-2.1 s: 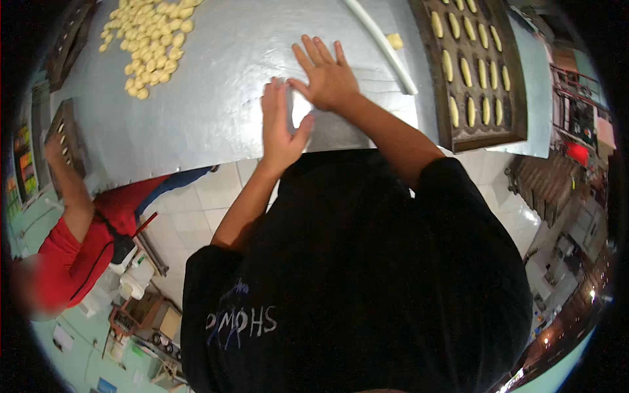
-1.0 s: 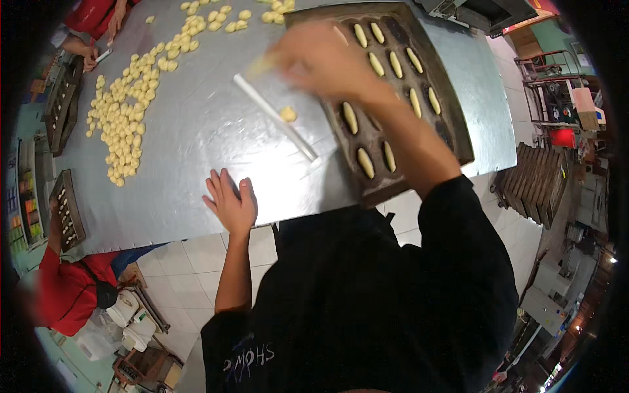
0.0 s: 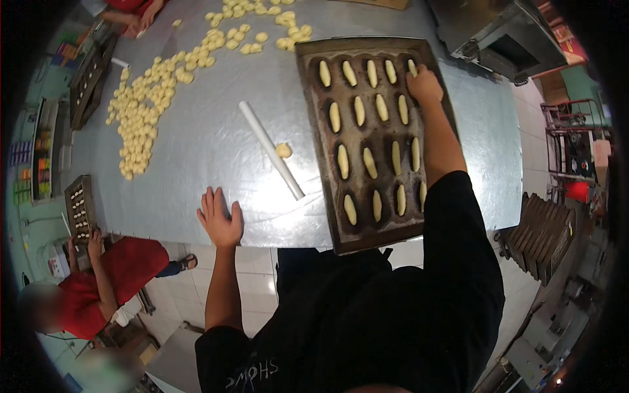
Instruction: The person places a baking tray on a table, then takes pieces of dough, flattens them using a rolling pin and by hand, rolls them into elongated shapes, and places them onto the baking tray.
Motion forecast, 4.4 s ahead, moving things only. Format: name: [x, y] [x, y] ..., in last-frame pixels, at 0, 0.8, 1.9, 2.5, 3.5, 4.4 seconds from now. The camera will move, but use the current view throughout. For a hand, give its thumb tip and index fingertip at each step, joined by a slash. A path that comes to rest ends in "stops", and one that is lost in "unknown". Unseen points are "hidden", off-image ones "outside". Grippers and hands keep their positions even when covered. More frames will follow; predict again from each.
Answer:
white rolling pin: [271, 150] [277, 129] [247, 197] [284, 100] stops
pale yellow dough piece: [283, 150] [283, 150] [283, 150] [230, 197] hidden hidden
left hand: [235, 206]/[218, 191] [201, 190]/[203, 173] [201, 220]/[184, 188] [207, 240]/[202, 211] [183, 224]/[174, 204] [185, 226]/[176, 206]
right hand: [408, 73]/[420, 68] [267, 171]/[271, 150] [231, 199]/[229, 179] [210, 232]/[211, 203] [187, 204]/[193, 176] [182, 205]/[186, 182]

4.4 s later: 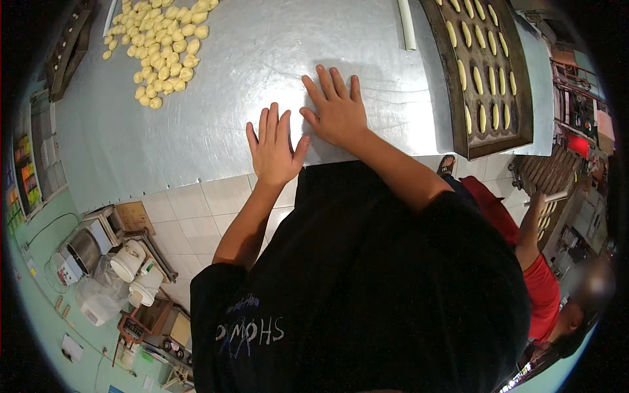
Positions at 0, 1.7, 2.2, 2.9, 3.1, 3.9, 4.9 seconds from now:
pale yellow dough piece: hidden [536, 119] [528, 114] [529, 119] [527, 124] [527, 119] [521, 115]
elongated dough piece: [480, 9] [480, 9] [480, 9] [480, 9] [480, 9] [480, 9] [493, 7]
left hand: [306, 138]/[286, 113] [365, 117]/[333, 107] [385, 101]/[345, 110] [385, 107]/[342, 116] [388, 112]/[343, 118] [386, 105]/[344, 112] [371, 93]/[332, 97]
right hand: [301, 109]/[307, 76] [536, 146]/[539, 139] [528, 121]/[529, 118] [531, 131]/[533, 124] [530, 136]/[532, 129] [535, 126]/[536, 122] [499, 11]/[498, 8]

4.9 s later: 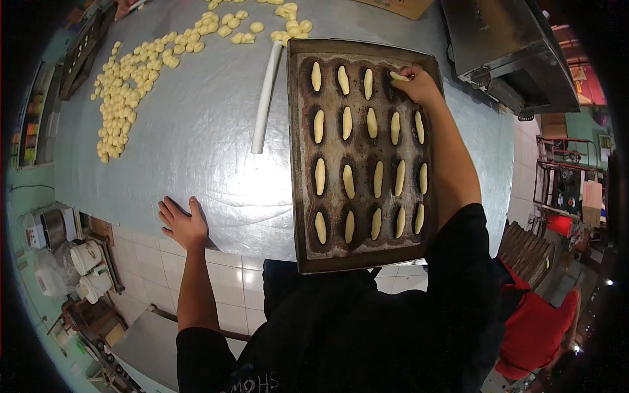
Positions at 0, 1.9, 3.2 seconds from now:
elongated dough piece: [399, 77] [392, 85] [367, 323]
right hand: [397, 79]/[401, 76] [386, 97]/[399, 86] outside

